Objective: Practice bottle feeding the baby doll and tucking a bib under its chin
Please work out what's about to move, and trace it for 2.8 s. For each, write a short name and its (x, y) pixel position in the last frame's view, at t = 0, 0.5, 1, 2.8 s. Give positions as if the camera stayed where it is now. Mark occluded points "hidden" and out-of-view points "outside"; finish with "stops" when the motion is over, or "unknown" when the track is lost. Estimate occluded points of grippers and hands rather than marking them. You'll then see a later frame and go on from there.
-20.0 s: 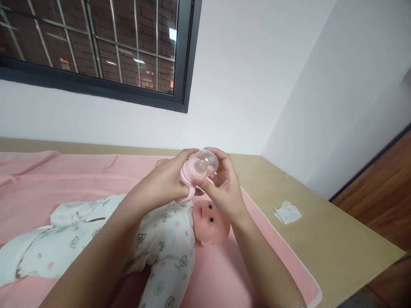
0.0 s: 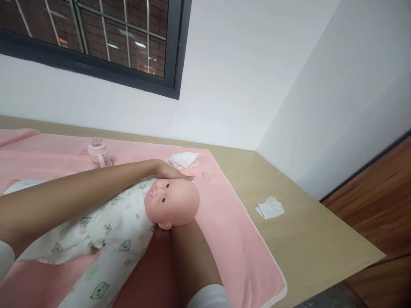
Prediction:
baby doll in patterned onesie: (112, 222) (116, 223) (118, 224) (66, 216)
white folded tissue bib: (184, 159) (184, 159) (184, 159) (113, 175)

